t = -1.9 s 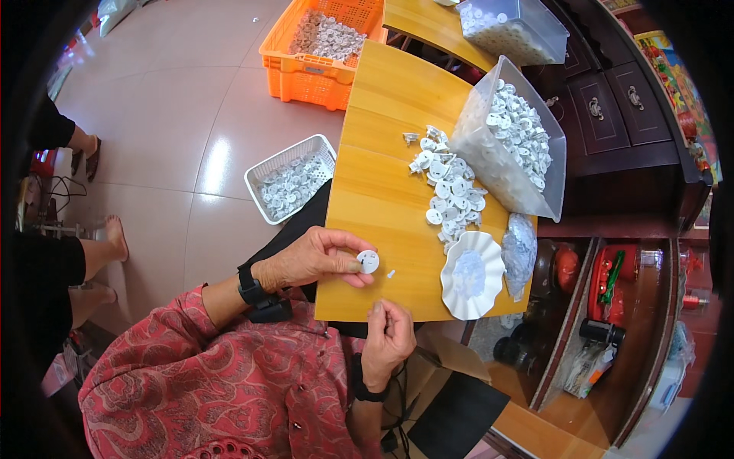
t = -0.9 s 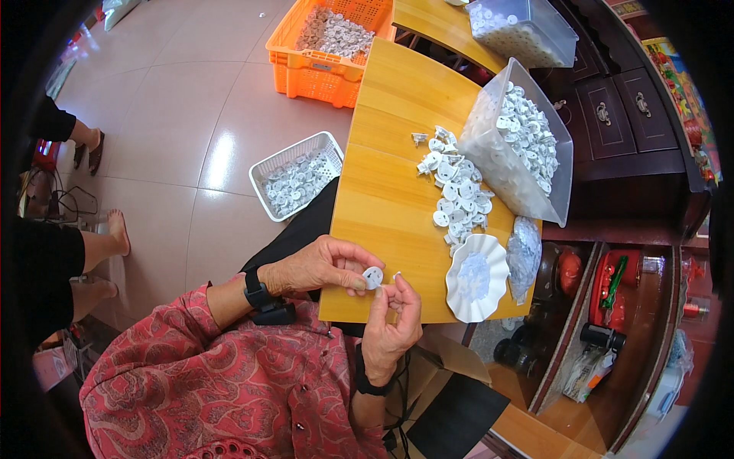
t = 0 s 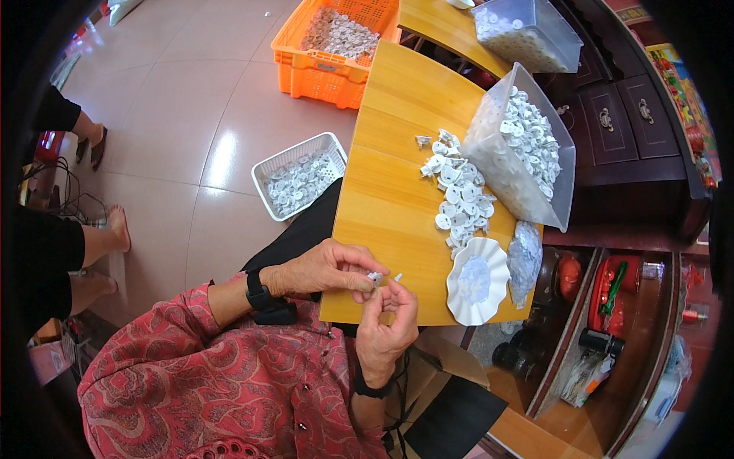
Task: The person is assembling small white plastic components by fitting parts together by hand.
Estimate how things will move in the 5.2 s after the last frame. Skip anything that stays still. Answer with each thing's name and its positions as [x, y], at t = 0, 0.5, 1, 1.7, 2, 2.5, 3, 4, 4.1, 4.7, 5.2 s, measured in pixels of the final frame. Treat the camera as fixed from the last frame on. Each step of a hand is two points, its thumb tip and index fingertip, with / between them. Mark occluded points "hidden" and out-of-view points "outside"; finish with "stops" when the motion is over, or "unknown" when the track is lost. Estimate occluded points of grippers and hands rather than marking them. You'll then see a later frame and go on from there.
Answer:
round white plastic part: [375, 278] [370, 266] [368, 269] [360, 261] hidden hidden hidden hidden hidden hidden hidden
round white plastic part: hidden hidden hidden hidden hidden hidden [425, 179] [386, 250] [388, 252] [389, 262] [388, 268]
tiny translucent plastic insert: [398, 277] [398, 277] [398, 277] [398, 277] [398, 277] [398, 277] [398, 277] hidden hidden [397, 299] [396, 269]
left hand: [369, 288]/[385, 276] [366, 272]/[381, 261] [364, 277]/[379, 266] [354, 263]/[368, 256] [301, 171]/[308, 169] [360, 159]/[358, 152] [414, 184]/[421, 178] [379, 250]/[390, 239] [380, 254]/[394, 238] [381, 268]/[397, 250] [380, 276]/[396, 256]
right hand: [376, 291]/[388, 283] [371, 282]/[385, 274] [375, 281]/[387, 272] [365, 274]/[379, 264] [387, 278]/[399, 271] [417, 281]/[428, 275] [405, 291]/[410, 282] [354, 325]/[383, 300] [355, 332]/[375, 310] [395, 308]/[398, 303] [397, 279]/[398, 273]

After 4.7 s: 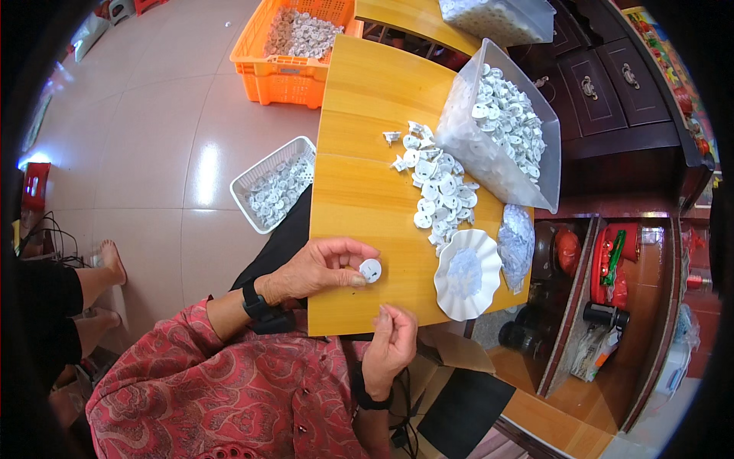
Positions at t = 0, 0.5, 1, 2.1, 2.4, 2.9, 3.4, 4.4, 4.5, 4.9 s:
round white plastic part: [369, 271] [369, 277] [368, 277] [365, 277] [361, 278] [361, 278] [364, 278] [321, 237] [292, 198] hidden
tiny translucent plastic insert: [382, 308] [377, 279] hidden hidden hidden hidden hidden hidden hidden hidden
left hand: [361, 278]/[376, 257] [361, 287]/[375, 264] [363, 288]/[377, 267] [359, 288]/[372, 268] [357, 290]/[370, 271] [356, 290]/[369, 271] [359, 291]/[371, 272] [318, 242]/[327, 228] [288, 199]/[295, 189] [272, 177]/[262, 176]
right hand: [383, 314]/[385, 310] [380, 287]/[381, 280] [377, 285]/[377, 281] [376, 287]/[377, 286] [371, 283]/[375, 285] [370, 285]/[375, 286] [373, 286]/[376, 288] [350, 272]/[353, 271] [353, 273]/[355, 273] [374, 276]/[375, 273]

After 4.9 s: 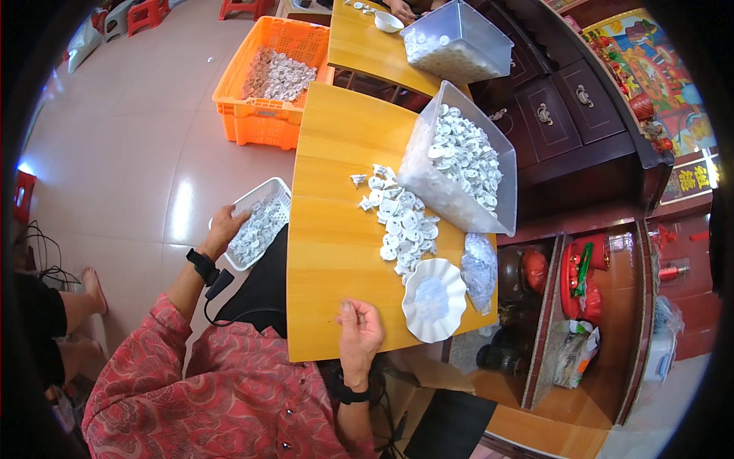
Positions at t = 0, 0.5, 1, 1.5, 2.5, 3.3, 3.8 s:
pile of white plastic parts: [403, 220] [403, 220] [409, 235] [405, 258] [397, 258] stops
left hand: [250, 216]/[240, 215] [383, 186]/[374, 155] [385, 227]/[395, 206] [371, 292]/[391, 273] [333, 314]/[345, 288] [338, 313]/[352, 297] [347, 320]/[360, 305]
right hand: [348, 305]/[348, 303] [390, 312]/[397, 302] [391, 313]/[407, 303] [381, 310]/[401, 298] [400, 306]/[411, 294] [389, 327]/[396, 317] [371, 329]/[375, 317]

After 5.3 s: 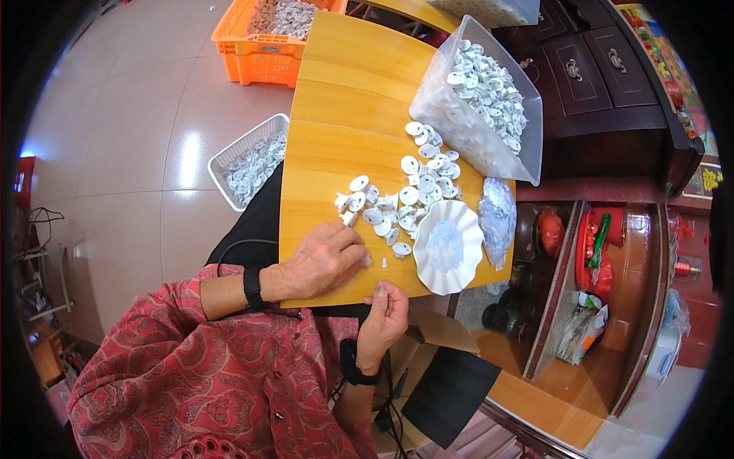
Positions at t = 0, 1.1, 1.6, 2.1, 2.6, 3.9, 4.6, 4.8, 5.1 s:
round white plastic part: [366, 259] [351, 260] [350, 261] [341, 263] [335, 259] [322, 254] [305, 238] [280, 177] hidden
left hand: [359, 267]/[360, 255] [345, 268]/[354, 257] [344, 277]/[360, 256] [341, 280]/[357, 265] [340, 279]/[357, 261] [334, 275]/[348, 259] [322, 262]/[337, 242] [286, 197]/[293, 183] [246, 153]/[246, 151]
right hand: [383, 290]/[383, 286] [364, 274]/[381, 265] [361, 276]/[381, 264] [358, 277]/[375, 263] [355, 275]/[370, 264] [351, 268]/[365, 261] [344, 256]/[359, 246] [366, 255]/[372, 253] [408, 259]/[429, 250]

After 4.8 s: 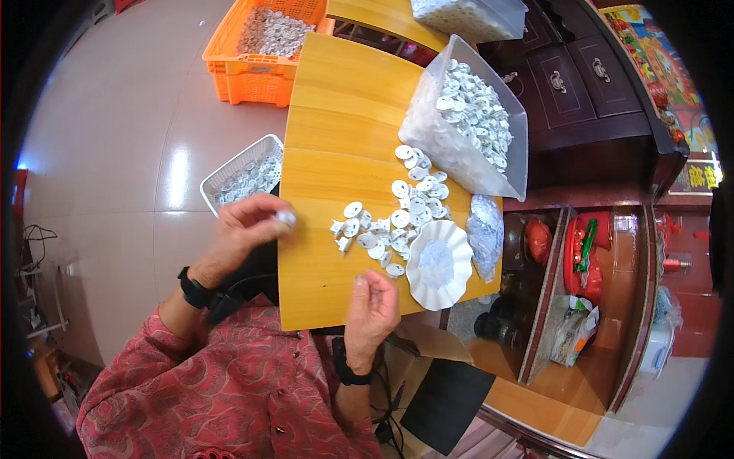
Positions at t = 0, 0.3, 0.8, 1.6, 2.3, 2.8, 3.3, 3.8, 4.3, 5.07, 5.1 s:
round white plastic part: [343, 243] [343, 243] [343, 243] [346, 243] [344, 255] [342, 264] [345, 272] [349, 277] [350, 281] [342, 284] [341, 285]
left hand: [284, 226]/[290, 212] [240, 179]/[241, 176] [291, 211]/[291, 196] [338, 255]/[346, 238] [338, 263]/[341, 256] [338, 265]/[348, 248] [340, 283]/[355, 259] [340, 287]/[356, 267] [340, 296]/[355, 273] [337, 303]/[351, 280] [337, 303]/[350, 281]
right hand: [362, 279]/[367, 276] [402, 280]/[421, 270] [398, 275]/[417, 261] [380, 307]/[388, 292] [367, 327]/[370, 320] [363, 307]/[365, 296] [363, 292]/[368, 284] [366, 294]/[369, 287] [358, 291]/[360, 285] [350, 292]/[354, 288] [349, 292]/[354, 288]

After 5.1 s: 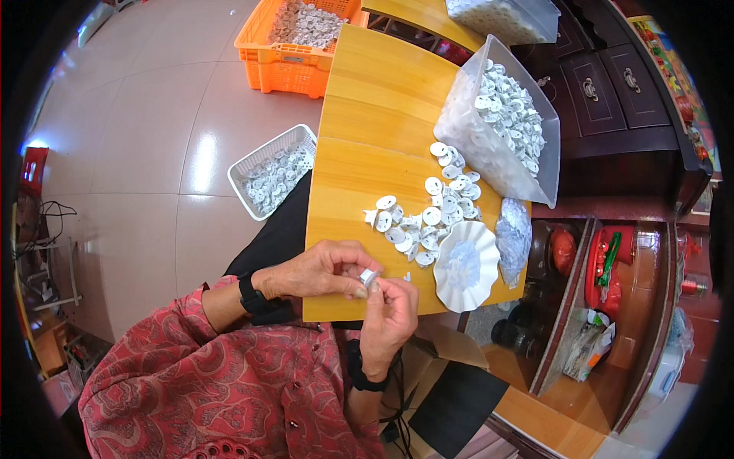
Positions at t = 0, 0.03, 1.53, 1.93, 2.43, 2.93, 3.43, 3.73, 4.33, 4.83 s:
round white plastic part: [368, 278] [367, 278] [320, 208] hidden hidden hidden hidden hidden hidden hidden
round white plastic part: [370, 217] [370, 217] [370, 217] [370, 217] [370, 217] [373, 222] [367, 258] [367, 266] [365, 266] [360, 267]
tiny translucent plastic insert: [406, 278] [406, 278] [406, 278] [406, 278] [392, 285] [386, 293] [381, 292] [377, 291] hidden hidden
left hand: [362, 297]/[377, 274] [361, 297]/[377, 275] [321, 220]/[328, 201] [269, 169]/[263, 167] [352, 220]/[362, 200] [365, 234]/[375, 215] [359, 262]/[372, 247] [357, 271]/[371, 254] [356, 275]/[369, 255] [354, 279]/[367, 261]
right hand: [376, 287]/[380, 283] [374, 286]/[380, 282] [385, 279]/[388, 278] [412, 293]/[415, 291] [395, 299]/[400, 289] [383, 319]/[391, 296] [379, 320]/[383, 319] [377, 296]/[385, 293] [371, 283]/[377, 284] [365, 283]/[373, 282]

